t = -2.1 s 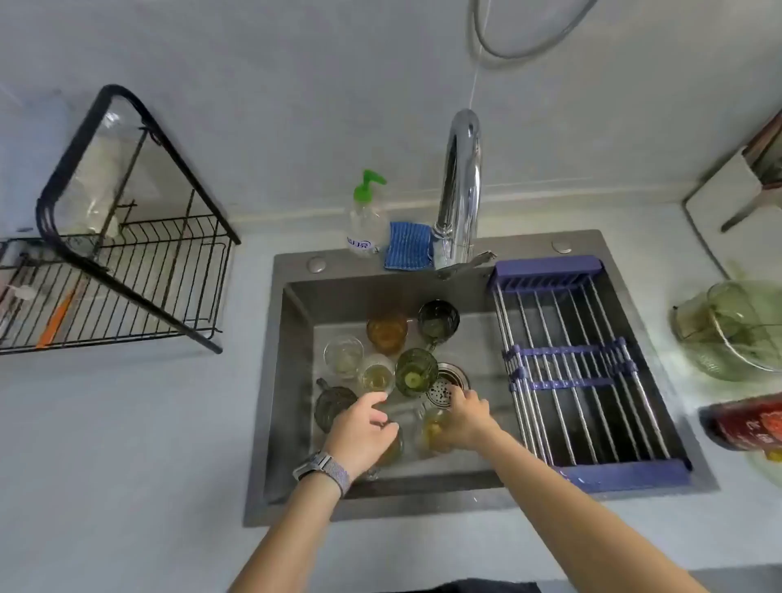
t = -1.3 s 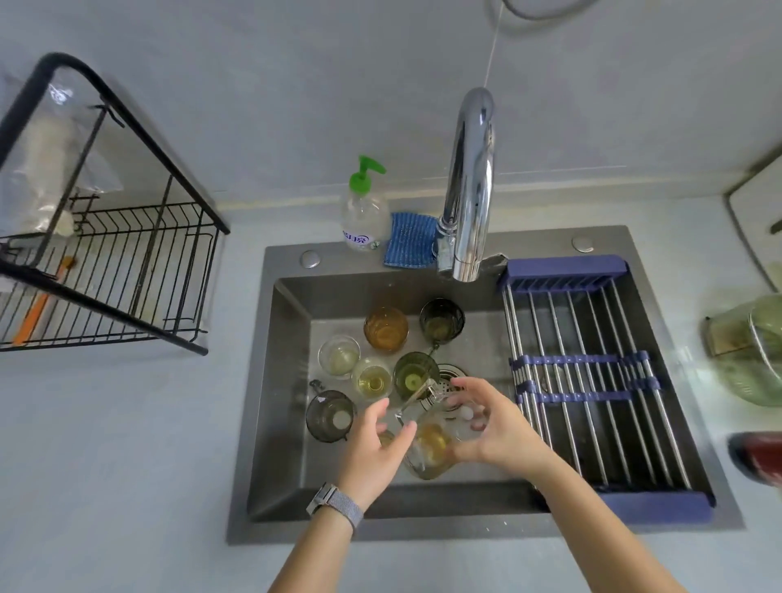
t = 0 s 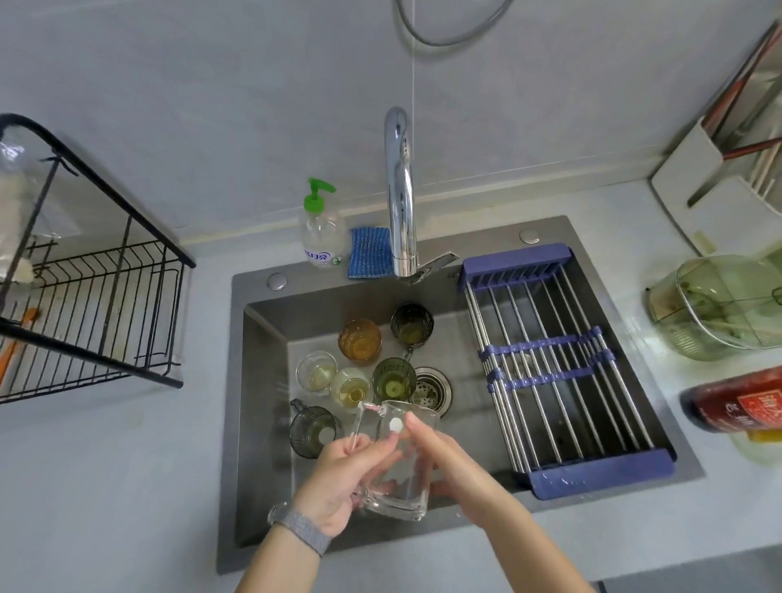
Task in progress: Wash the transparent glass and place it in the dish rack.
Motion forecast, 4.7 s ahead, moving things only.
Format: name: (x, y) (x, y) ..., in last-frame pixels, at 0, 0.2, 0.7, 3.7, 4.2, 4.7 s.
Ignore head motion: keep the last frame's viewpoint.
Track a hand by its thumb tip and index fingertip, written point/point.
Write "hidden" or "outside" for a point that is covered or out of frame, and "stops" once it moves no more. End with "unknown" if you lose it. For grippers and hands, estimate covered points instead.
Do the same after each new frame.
transparent glass mug with handle: (401, 461) (395, 446) (401, 403) (391, 341) (399, 355) (405, 362)
left hand: (403, 441)/(362, 454) (395, 427)/(388, 437) (400, 408)/(398, 387) (361, 321)/(404, 326) (371, 338)/(396, 340) (392, 338)/(370, 315)
right hand: (403, 414)/(390, 451) (445, 335)/(452, 345) (430, 266)/(429, 256) unknown

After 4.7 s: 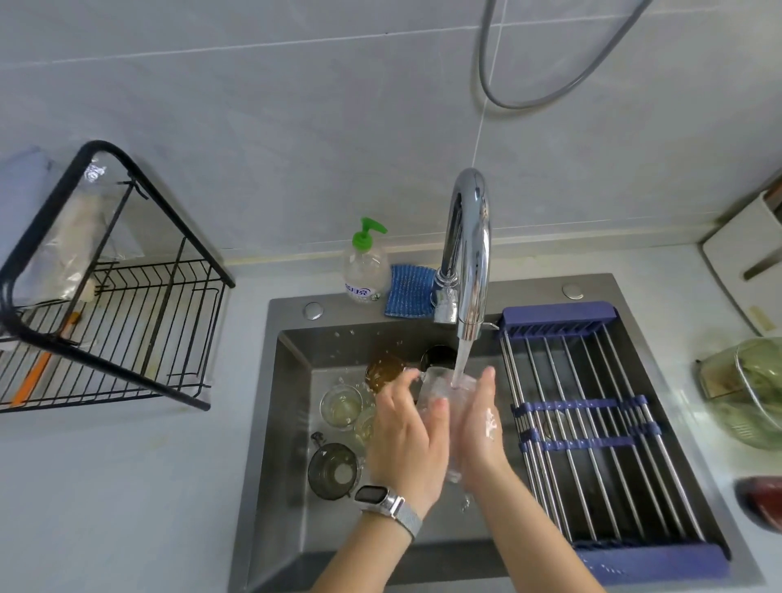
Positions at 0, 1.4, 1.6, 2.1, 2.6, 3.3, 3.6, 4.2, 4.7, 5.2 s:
transparent glass mug with handle: (446, 418) (451, 423) (455, 426) (460, 435) (455, 418) (459, 427) (440, 417) (440, 402) (431, 404) (451, 415)
left hand: (436, 392)/(413, 364) (424, 376)/(421, 416) (419, 369)/(443, 408) (438, 368)/(457, 391) (420, 362)/(469, 387) (479, 452)/(465, 369) (428, 369)/(424, 370) (420, 363)/(426, 376) (417, 356)/(419, 364) (436, 363)/(433, 371)
right hand: (491, 365)/(435, 384) (427, 405)/(442, 393) (442, 403)/(441, 386) (462, 399)/(435, 408) (462, 375)/(441, 389) (455, 434)/(428, 411) (436, 414)/(426, 401) (463, 390)/(449, 385) (423, 431)/(403, 419) (477, 455)/(430, 432)

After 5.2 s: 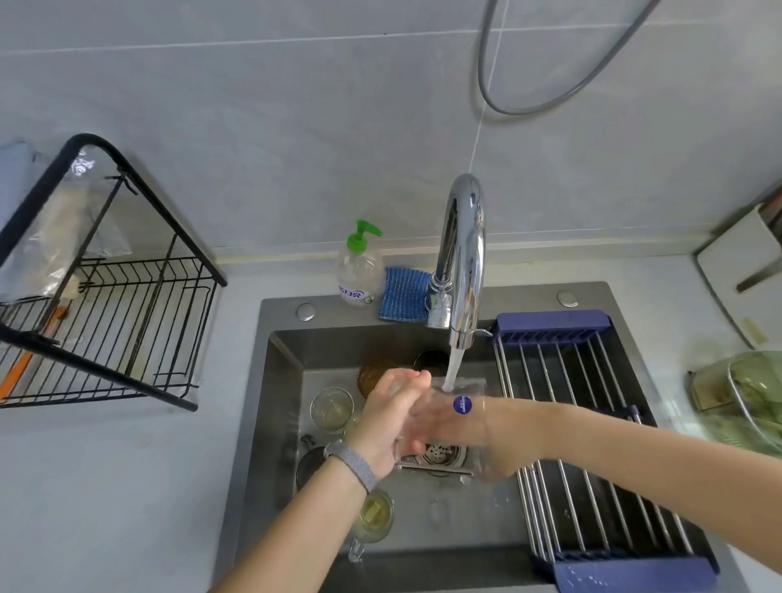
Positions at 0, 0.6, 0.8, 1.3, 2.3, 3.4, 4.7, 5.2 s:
transparent glass mug with handle: (442, 422) (420, 416) (411, 415) (427, 420) (410, 414) (414, 407) (447, 434) (430, 413)
left hand: (428, 369)/(425, 377) (405, 368)/(408, 378) (394, 370)/(407, 385) (406, 379)/(419, 383) (387, 387)/(418, 392) (401, 371)/(409, 390) (440, 386)/(458, 405) (426, 386)/(418, 405)
right hand: (467, 463)/(421, 438) (458, 415)/(419, 398) (434, 408)/(452, 375) (435, 405)/(432, 403) (438, 426)/(418, 395) (435, 409)/(418, 401) (460, 373)/(422, 399) (446, 366)/(430, 382)

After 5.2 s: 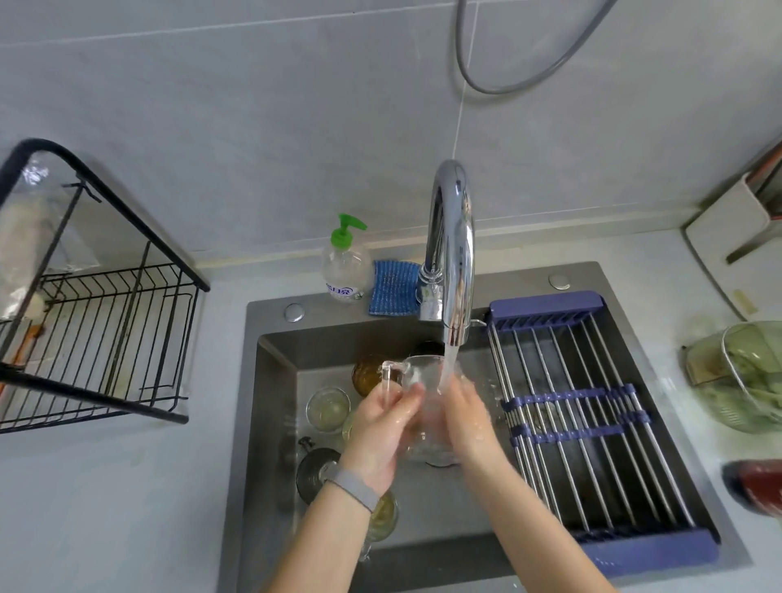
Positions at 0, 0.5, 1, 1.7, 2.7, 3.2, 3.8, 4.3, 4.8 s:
transparent glass mug with handle: (428, 410) (436, 426) (430, 409) (440, 424) (450, 424) (424, 428) (425, 419) (447, 443) (405, 421)
left hand: (421, 383)/(415, 402) (431, 405)/(407, 427) (423, 391)/(410, 411) (413, 375)/(436, 380) (423, 387)/(407, 354) (394, 360)/(427, 385) (408, 360)/(438, 379) (445, 397)/(461, 403) (415, 374)/(431, 383)
right hand: (440, 361)/(425, 377) (468, 360)/(447, 377) (446, 370)/(422, 387) (427, 384)/(421, 381) (489, 374)/(420, 386) (450, 405)/(422, 427) (457, 392)/(445, 432) (479, 346)/(438, 359) (414, 387)/(400, 379)

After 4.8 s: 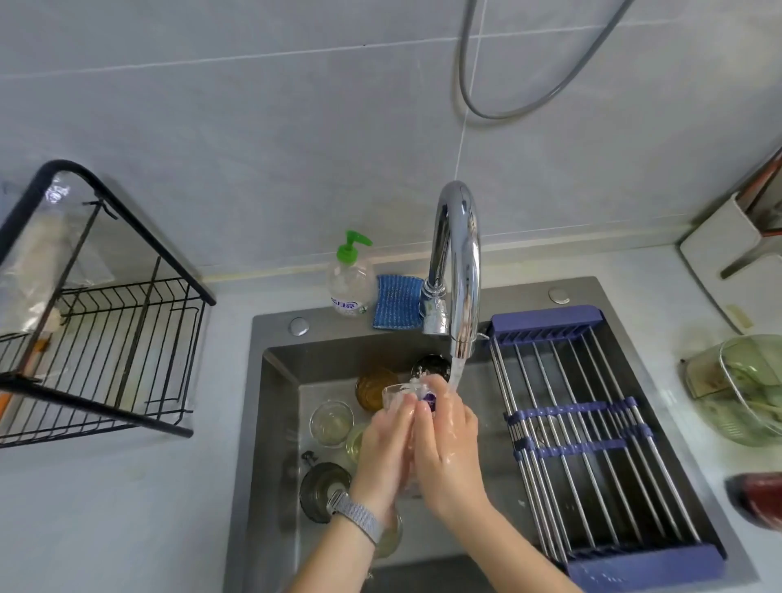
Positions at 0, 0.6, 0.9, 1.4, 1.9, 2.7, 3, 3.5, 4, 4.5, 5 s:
transparent glass mug with handle: (412, 434) (416, 421) (431, 432) (409, 399) (432, 411) (425, 420) (428, 422) (421, 425) (448, 442) (438, 436) (458, 421)
left hand: (422, 387)/(437, 396) (408, 371)/(421, 381) (428, 382)/(444, 395) (403, 351)/(411, 360) (432, 363)/(452, 379) (422, 376)/(445, 389) (417, 377)/(437, 391) (428, 373)/(447, 390) (424, 390)/(439, 394) (407, 394)/(446, 407) (452, 406)/(452, 386)
right hand: (421, 399)/(407, 392) (447, 402)/(435, 418) (456, 392)/(448, 401) (447, 411)/(441, 427) (457, 384)/(456, 409) (458, 406)/(442, 423) (450, 407)/(435, 410) (444, 401)/(442, 404) (447, 388)/(417, 402) (438, 387)/(415, 394) (476, 364)/(440, 383)

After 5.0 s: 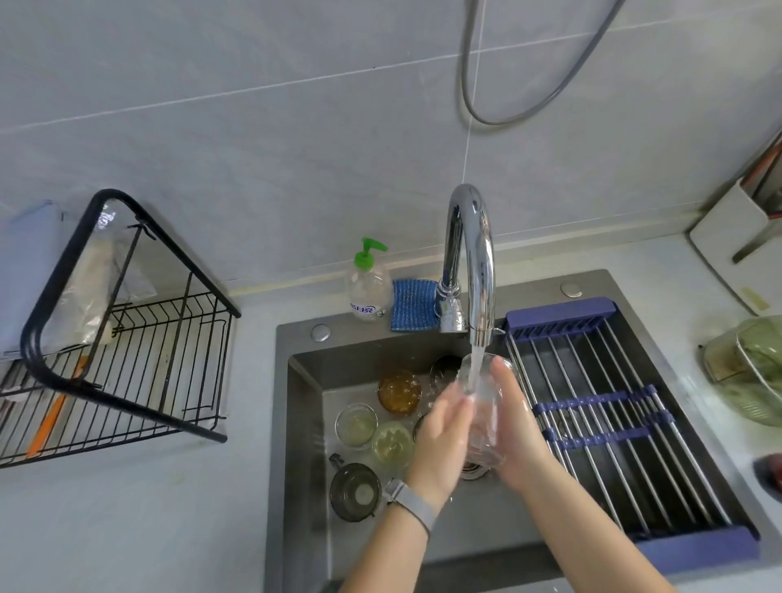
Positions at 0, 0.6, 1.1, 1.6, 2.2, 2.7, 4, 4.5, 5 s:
transparent glass mug with handle: (480, 412) (452, 391) (456, 412) (464, 420) (452, 419) (461, 422) (454, 415) (462, 416) (468, 420)
left hand: (473, 397)/(472, 379) (452, 393)/(437, 376) (437, 374)/(446, 392) (443, 382)/(471, 403) (430, 376)/(451, 397) (441, 384)/(467, 402) (416, 374)/(433, 392) (454, 379)/(445, 368) (449, 382)/(447, 386)
right hand: (494, 355)/(460, 378) (453, 394)/(469, 387) (485, 465)/(432, 430) (507, 485)/(450, 483) (459, 451)/(429, 409) (454, 406)/(455, 406) (477, 400)/(458, 409) (460, 417)/(441, 392) (484, 403)/(460, 393)

